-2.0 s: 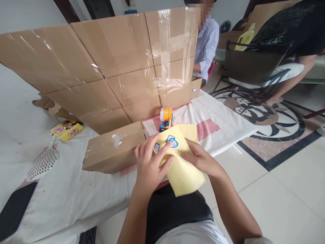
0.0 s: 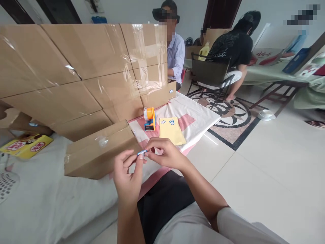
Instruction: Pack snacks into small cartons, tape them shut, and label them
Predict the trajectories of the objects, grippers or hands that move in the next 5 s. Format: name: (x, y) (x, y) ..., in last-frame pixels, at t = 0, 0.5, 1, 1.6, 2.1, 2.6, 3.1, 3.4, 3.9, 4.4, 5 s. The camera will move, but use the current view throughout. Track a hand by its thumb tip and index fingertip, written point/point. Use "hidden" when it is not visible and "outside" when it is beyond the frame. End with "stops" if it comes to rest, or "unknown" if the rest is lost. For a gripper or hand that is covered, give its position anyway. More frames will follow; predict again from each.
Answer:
small brown carton: (99, 151) (99, 151) (105, 150) (103, 149) (105, 146) (105, 156) (197, 104) (183, 96) hidden hidden (169, 83)
large taped cardboard divider: (91, 76) (91, 76) (91, 76) (91, 76) (91, 76) (91, 76) (91, 76) (91, 76) (91, 76) (91, 76) (102, 72)
left hand: (142, 155)/(133, 152) (102, 146)/(97, 141) (95, 149)/(92, 142) (88, 171)/(76, 147) (88, 167)/(76, 146) (88, 178)/(83, 156) (111, 189)/(110, 175) (110, 189)/(112, 176) (109, 189)/(111, 178) (93, 168)/(82, 161) (72, 126)/(57, 124)
right hand: (145, 156)/(145, 155) (110, 142)/(114, 147) (111, 126)/(113, 131) (128, 133)/(131, 139) (127, 139)/(125, 132) (128, 174)/(129, 132) (199, 120)/(214, 105) (178, 110)/(193, 101) unknown

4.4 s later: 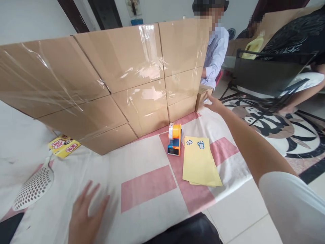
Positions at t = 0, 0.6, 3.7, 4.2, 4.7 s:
yellow snack box: (64, 146) (64, 146) (55, 146) (18, 152) (72, 222)
large taped cardboard divider: (127, 87) (129, 83) (150, 82) stops
left hand: (107, 194)/(98, 182) (96, 138)/(85, 133) (59, 142)/(44, 144) outside/(23, 156) outside

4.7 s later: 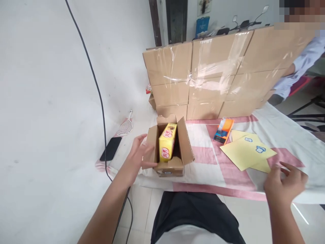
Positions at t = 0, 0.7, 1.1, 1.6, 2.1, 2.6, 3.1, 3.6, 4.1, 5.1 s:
small brown carton: (170, 149) (170, 141) (156, 143) (156, 155) (164, 157) (173, 161) (173, 155) (171, 156) (172, 152) (183, 141)
left hand: (147, 140)/(148, 135) (178, 164)/(172, 151) (164, 154)/(168, 146) (141, 180)/(138, 191) (138, 153)/(141, 149) (166, 193)/(163, 179) (152, 156)/(145, 147) (150, 156)/(135, 141) (169, 160)/(163, 147) (181, 143)/(177, 131)
right hand: (275, 164)/(283, 159) (180, 164)/(189, 136) (174, 146)/(170, 133) (191, 144)/(185, 133) (188, 145)/(181, 134) (209, 144)/(187, 137) (199, 155)/(190, 140) (191, 152)/(194, 129) (189, 146)/(186, 142) (222, 132)/(224, 135)

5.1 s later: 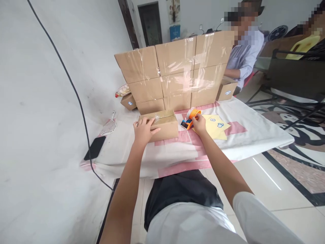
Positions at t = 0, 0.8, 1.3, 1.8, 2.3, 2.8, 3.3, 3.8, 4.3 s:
orange and blue tape dispenser: (190, 119) (191, 115) (193, 112) (190, 113) (189, 124) (190, 122) (198, 136) (198, 142) (199, 127)
left hand: (159, 128)/(155, 118) (165, 127)/(157, 121) (191, 125)/(183, 114) (191, 125)/(183, 120) (190, 130)/(181, 125) (181, 125)/(175, 114) (194, 140)/(195, 117) (194, 143)/(197, 121) (193, 143)/(193, 137)
right hand: (192, 115)/(193, 118) (194, 115)/(194, 119) (198, 116)/(196, 116) (194, 115)/(193, 117) (187, 119)/(192, 124) (194, 115)/(192, 118) (202, 126)/(196, 124) (202, 130)/(193, 129) (204, 124)/(199, 129)

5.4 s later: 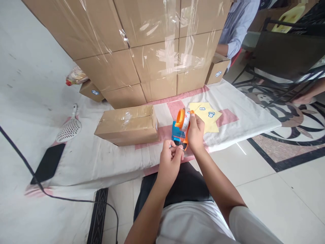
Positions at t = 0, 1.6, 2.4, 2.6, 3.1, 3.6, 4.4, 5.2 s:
orange and blue tape dispenser: (181, 127) (193, 107) (171, 105) stops
yellow sheet with blue labels: (208, 116) (208, 116) (208, 116) (208, 116) (208, 116) (208, 116) (189, 131) (183, 145)
left hand: (181, 146)/(175, 148) (173, 146)/(167, 154) (151, 148)/(142, 157) (129, 146)/(122, 153) (131, 135)/(127, 124) (133, 140)/(129, 131) (193, 151)/(194, 150) (170, 166)/(172, 176)
right hand: (192, 111)/(193, 125) (199, 91)/(191, 101) (151, 131)/(153, 136) (132, 104)/(134, 110) (128, 114)/(129, 116) (156, 108)/(159, 109) (201, 124)/(209, 119) (204, 145)/(208, 157)

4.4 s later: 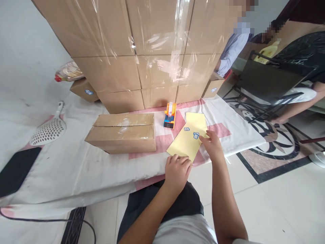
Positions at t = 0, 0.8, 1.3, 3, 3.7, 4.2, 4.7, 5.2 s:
yellow sheet with blue labels: (186, 143) (184, 160) (171, 179) (184, 160) (191, 160) (189, 162) (189, 164) (187, 161)
left hand: (190, 164)/(191, 163) (168, 181)/(169, 192) (153, 209)/(149, 224) unknown
right hand: (199, 136)/(205, 131) (204, 161)/(208, 173) (196, 175)/(191, 177) (184, 180)/(186, 189) (185, 183)/(187, 190) (185, 183)/(185, 189) (182, 187)/(184, 193) (179, 181)/(181, 184)

